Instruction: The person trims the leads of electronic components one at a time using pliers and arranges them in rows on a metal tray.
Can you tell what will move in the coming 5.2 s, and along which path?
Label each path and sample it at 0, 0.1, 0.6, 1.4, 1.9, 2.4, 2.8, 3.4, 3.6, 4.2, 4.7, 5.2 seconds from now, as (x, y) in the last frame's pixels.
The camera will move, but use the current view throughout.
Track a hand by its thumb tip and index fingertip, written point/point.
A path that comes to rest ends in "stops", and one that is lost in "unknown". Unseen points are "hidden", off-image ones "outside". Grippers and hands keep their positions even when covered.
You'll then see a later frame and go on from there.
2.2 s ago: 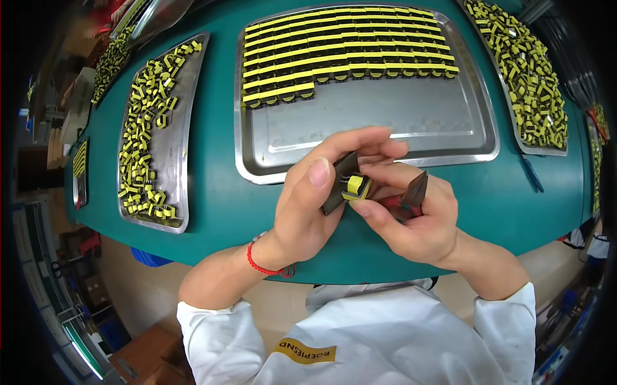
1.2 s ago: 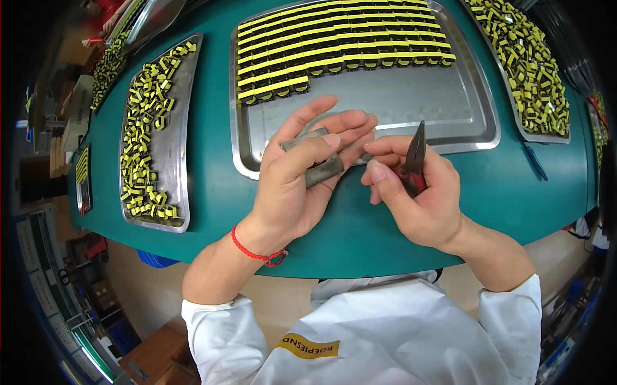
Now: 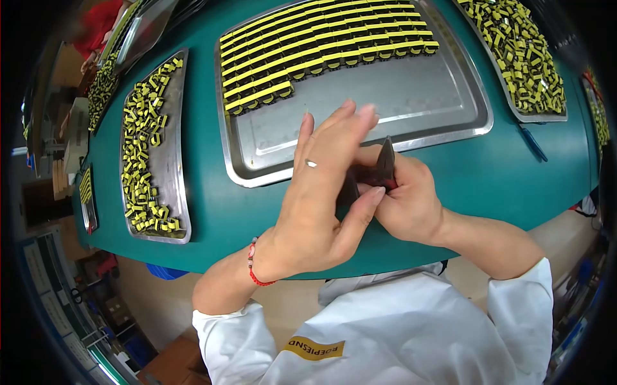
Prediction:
red-handled pliers: (385, 169) (384, 170) (392, 170) (404, 171) (385, 184) (300, 85) (286, 74) (388, 167) (378, 187) (370, 194) (377, 204) (370, 210)
dark square gauge plate: (348, 189) (343, 180) hidden hidden hidden hidden hidden (280, 142) (283, 147) (286, 159) (302, 181) (312, 188)
yellow and black transformer: hidden hidden hidden (363, 174) (350, 183) (308, 94) (299, 87) stops
yellow and black transformer: hidden hidden hidden hidden hidden hidden (138, 112) (310, 116) (317, 125) (320, 139) (319, 150) (334, 162)
left hand: (364, 192)/(372, 118) (367, 192)/(361, 111) (351, 163)/(371, 128) (205, 103)/(206, 93) (139, 146)/(138, 144) (160, 139)/(156, 131) (146, 112)/(144, 107) (317, 137)/(317, 111) (328, 144)/(318, 115) (337, 155)/(320, 122) (296, 153)/(347, 123) (314, 152)/(368, 138)
right hand: (358, 188)/(343, 162) (356, 190)/(341, 162) (348, 197)/(349, 168) (363, 190)/(367, 166) (349, 200)/(342, 171) (308, 104)/(317, 90) (295, 94)/(307, 80) (394, 214)/(360, 188) (388, 229)/(363, 218) (386, 239)/(357, 227) (404, 246)/(373, 243) (393, 250)/(368, 247)

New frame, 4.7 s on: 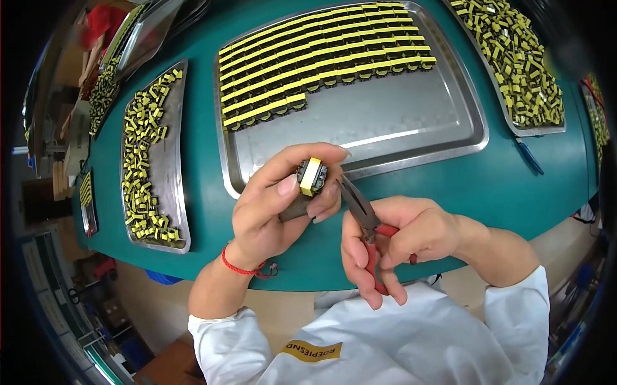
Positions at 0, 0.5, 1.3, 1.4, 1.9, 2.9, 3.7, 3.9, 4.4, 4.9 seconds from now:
red-handled pliers: (367, 226) (361, 231) (359, 218) (360, 218) (359, 215) (355, 219) (381, 190) (386, 200) (379, 206) (384, 201)
dark square gauge plate: (295, 206) (305, 211) (296, 216) (298, 217) (300, 212) (298, 198) (297, 189) (312, 200) (295, 183) (309, 195)
yellow and black transformer: (311, 176) (326, 187) (326, 181) (327, 183) (328, 179) (326, 172) (325, 168) (341, 180) (327, 196) (331, 196)
left hand: (290, 181)/(339, 148) (307, 179)/(360, 161) (322, 183)/(331, 156) (324, 186)/(332, 159) (325, 187)/(332, 158) (330, 180)/(329, 154) (340, 178)/(332, 158) (353, 190)/(351, 169) (234, 147)/(307, 113) (264, 176)/(345, 135)
right hand: (393, 265)/(363, 263) (382, 269)/(358, 265) (369, 252)/(351, 250) (374, 252)/(357, 251) (374, 252)/(356, 249) (377, 253)/(347, 251) (365, 225)/(351, 209) (346, 202)/(360, 172) (335, 214)/(337, 183) (341, 216)/(342, 186)

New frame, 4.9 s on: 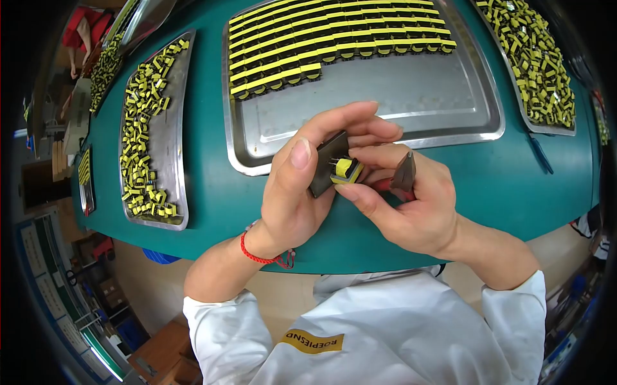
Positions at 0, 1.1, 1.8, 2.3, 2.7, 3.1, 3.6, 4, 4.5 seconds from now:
red-handled pliers: (403, 179) (399, 170) (368, 175) (357, 144) (411, 146) (401, 172) (403, 171) stops
dark square gauge plate: (327, 164) (309, 147) (325, 164) (327, 161) (312, 148) (310, 175) (318, 190) (313, 162) (350, 184)
yellow and black transformer: (346, 170) hidden (333, 156) (331, 151) (330, 165) (328, 182) (332, 181) (330, 169) (356, 175)
left hand: (279, 137)/(367, 104) (322, 122)/(332, 87) (310, 111)/(358, 107) (307, 109)/(359, 108) (326, 121)/(342, 92) (347, 164)/(344, 101) (353, 165)/(359, 110) (356, 162)/(330, 80) (363, 195)/(378, 105)
right hand: (356, 193)/(358, 159) (361, 172)/(357, 149) (356, 165)/(341, 143) (360, 150)/(339, 129) (363, 165)/(364, 132) (358, 196)/(357, 151) (361, 197)/(352, 153) (359, 201)/(351, 155) (360, 194)/(354, 149)

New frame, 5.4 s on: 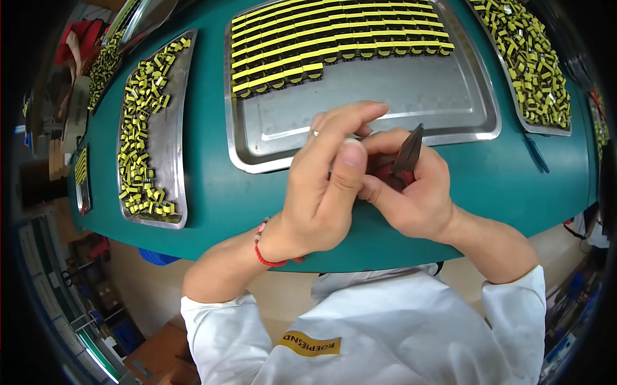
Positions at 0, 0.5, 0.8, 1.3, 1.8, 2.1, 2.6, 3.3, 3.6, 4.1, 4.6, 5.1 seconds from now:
red-handled pliers: (405, 162) (417, 175) (410, 119) (334, 60) (348, 60) hidden hidden hidden hidden (514, 310) (388, 212) (392, 150)
dark square gauge plate: (320, 163) (303, 156) (265, 135) (233, 116) (231, 108) (82, 309) hidden hidden hidden hidden hidden (337, 106)
yellow and black transformer: (369, 161) (373, 156) (369, 121) (343, 70) (334, 68) stops
yellow and black transformer: hidden hidden hidden hidden hidden hidden hidden hidden hidden hidden (149, 90) (365, 89)
left hand: (351, 150)/(372, 109) (334, 126)/(352, 126) (284, 103)/(301, 101) (242, 85)/(257, 82) (241, 84)/(251, 80) unknown
right hand: (354, 182)/(359, 156) (367, 176)/(389, 152) (363, 152)/(368, 111) (343, 78)/(349, 62) (348, 81)/(351, 60) unknown

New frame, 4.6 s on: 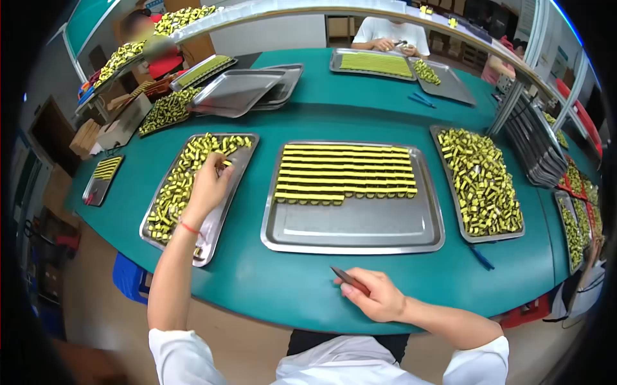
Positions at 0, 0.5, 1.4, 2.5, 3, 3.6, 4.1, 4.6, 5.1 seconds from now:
red-handled pliers: (353, 282) (360, 246) (360, 256) (360, 259) (360, 260) (358, 260) (381, 251) (377, 252) (375, 251)
dark square gauge plate: hidden (336, 220) (330, 244) (330, 244) (330, 241) (330, 239) (342, 246) (343, 236) (343, 244)
yellow and black transformer: (225, 165) (352, 213) (350, 230) (351, 230) (350, 230) (349, 228) (360, 240) (354, 247) (353, 243)
left hand: (230, 169)/(226, 159) (348, 222)/(352, 204) (341, 237)/(351, 215) (347, 239)/(352, 217) (347, 239)/(353, 216) (346, 238)/(354, 217) (366, 247)/(363, 236) (328, 212)/(370, 216) (345, 221)/(376, 226)
right hand: (347, 291)/(338, 283) (360, 268)/(348, 258) (363, 280)/(353, 273) (368, 283)/(351, 277) (369, 286)/(350, 279) (364, 288)/(350, 279) (358, 252)/(369, 229) (347, 260)/(357, 238) (350, 257)/(359, 241)

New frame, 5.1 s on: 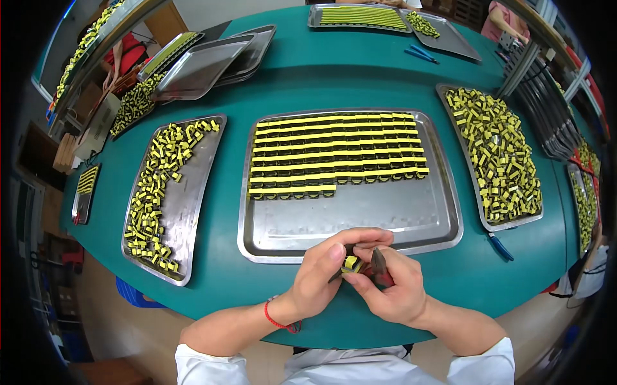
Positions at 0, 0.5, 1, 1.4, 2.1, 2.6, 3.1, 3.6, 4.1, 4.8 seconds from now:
red-handled pliers: (381, 269) (395, 247) (385, 257) (386, 263) (381, 265) (377, 270) (390, 290) (380, 310) (386, 262) (366, 283)
dark square gauge plate: (336, 270) (335, 256) (327, 247) (333, 253) (347, 264) (330, 254) (314, 244) (332, 262) (316, 250) (320, 263)
yellow and black transformer: (351, 264) (341, 248) (347, 256) (353, 264) (352, 265) (352, 266) (363, 269) (365, 274) (341, 235) (346, 244)
left hand: (335, 245)/(381, 235) (333, 222)/(367, 218) (347, 240)/(354, 220) (360, 272)/(376, 227) (372, 280)/(361, 212) (361, 274)/(377, 235) (334, 226)/(353, 230) (359, 255)/(370, 261) (348, 247)/(345, 222) (343, 250)/(354, 229)
right hand: (347, 278)/(358, 256) (386, 256)/(370, 228) (364, 261)/(371, 259) (355, 281)/(358, 256) (359, 275)/(355, 259) (348, 278)/(351, 260) (356, 279)/(375, 258) (362, 283)/(380, 279) (383, 281)/(370, 267) (376, 310)/(358, 298)

